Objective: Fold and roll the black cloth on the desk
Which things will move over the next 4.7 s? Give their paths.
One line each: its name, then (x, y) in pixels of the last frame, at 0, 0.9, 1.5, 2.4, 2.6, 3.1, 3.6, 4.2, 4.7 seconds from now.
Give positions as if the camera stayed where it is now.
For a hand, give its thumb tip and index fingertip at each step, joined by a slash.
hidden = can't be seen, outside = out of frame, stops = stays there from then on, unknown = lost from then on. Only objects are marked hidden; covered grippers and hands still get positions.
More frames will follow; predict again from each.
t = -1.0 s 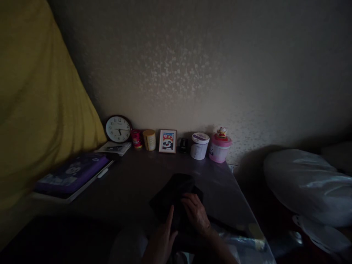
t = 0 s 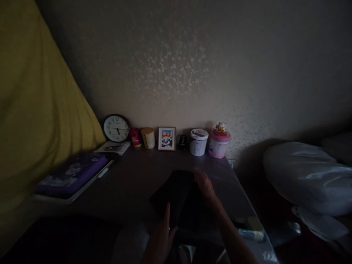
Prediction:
right hand: (197, 177)/(194, 173) (207, 202)/(202, 198) (205, 192)/(203, 188) (201, 190)/(199, 191) (201, 189)/(198, 192) (199, 191)/(198, 194) (194, 183)/(193, 182) (179, 179)/(184, 172) (178, 179)/(183, 172)

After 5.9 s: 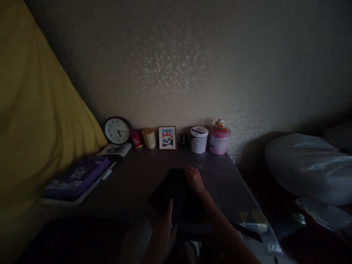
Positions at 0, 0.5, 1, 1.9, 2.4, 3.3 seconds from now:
right hand: (187, 172)/(183, 170) (195, 176)/(190, 172) (202, 189)/(199, 186) (203, 193)/(200, 191) stops

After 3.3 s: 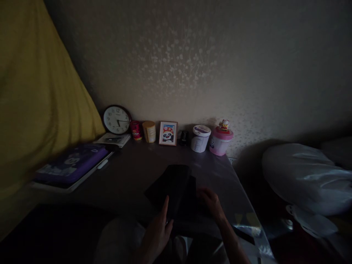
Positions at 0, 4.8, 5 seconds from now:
black fabric folding umbrella: (174, 191) (189, 194) (189, 192)
right hand: (200, 192)/(197, 190) (191, 181)/(202, 174) (195, 178)/(200, 172)

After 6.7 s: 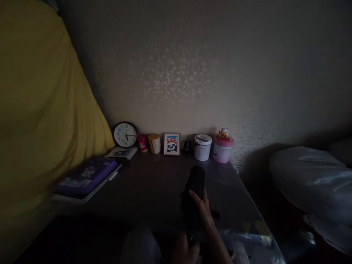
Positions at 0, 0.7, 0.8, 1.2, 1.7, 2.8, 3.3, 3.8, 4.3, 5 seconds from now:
black fabric folding umbrella: (193, 200) (195, 203) (195, 204) (195, 204) (194, 202) (189, 202) (188, 203) (186, 200) (181, 200) (181, 201)
left hand: (198, 239)/(195, 229) (196, 241)/(197, 236) (196, 240)/(196, 236) (189, 246)/(182, 227) (192, 225)/(176, 203) (187, 209)/(186, 198) (185, 206)/(189, 211) (181, 201)/(191, 226) (178, 201)/(183, 220) (182, 207)/(181, 204)
right hand: (193, 190)/(198, 184) (195, 191)/(196, 189) (195, 192)/(196, 189) (194, 193)/(196, 190) (192, 192)/(196, 190) (189, 194)/(192, 185) (190, 194)/(190, 186) (191, 203)/(188, 214) (197, 213)/(196, 215) (195, 208)/(190, 205)

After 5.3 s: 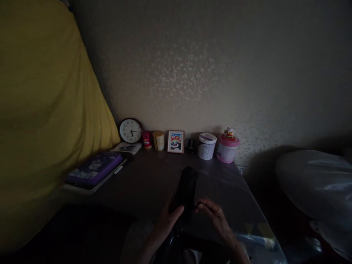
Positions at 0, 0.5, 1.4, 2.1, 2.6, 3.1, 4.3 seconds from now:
black fabric folding umbrella: (184, 199) (187, 199) (192, 199) (192, 204) (192, 206) (190, 204) (185, 203)
left hand: (185, 205)/(183, 194) (186, 212)/(181, 193) (193, 218)/(185, 197) (193, 229)/(184, 200) (193, 229)/(185, 201) (193, 223)/(184, 207) (188, 212)/(183, 203)
right hand: (198, 204)/(195, 206) (193, 206)/(186, 208) (190, 191)/(201, 184) (193, 185)/(197, 184) (197, 185)/(195, 185) (196, 186)/(193, 185) (188, 200)/(183, 199)

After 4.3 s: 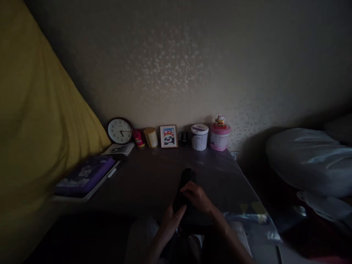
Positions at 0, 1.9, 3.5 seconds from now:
left hand: (185, 204)/(180, 196) (167, 202)/(171, 201) (160, 218)/(157, 195)
right hand: (185, 192)/(180, 192) (185, 200)/(178, 194) (213, 191)/(209, 189)

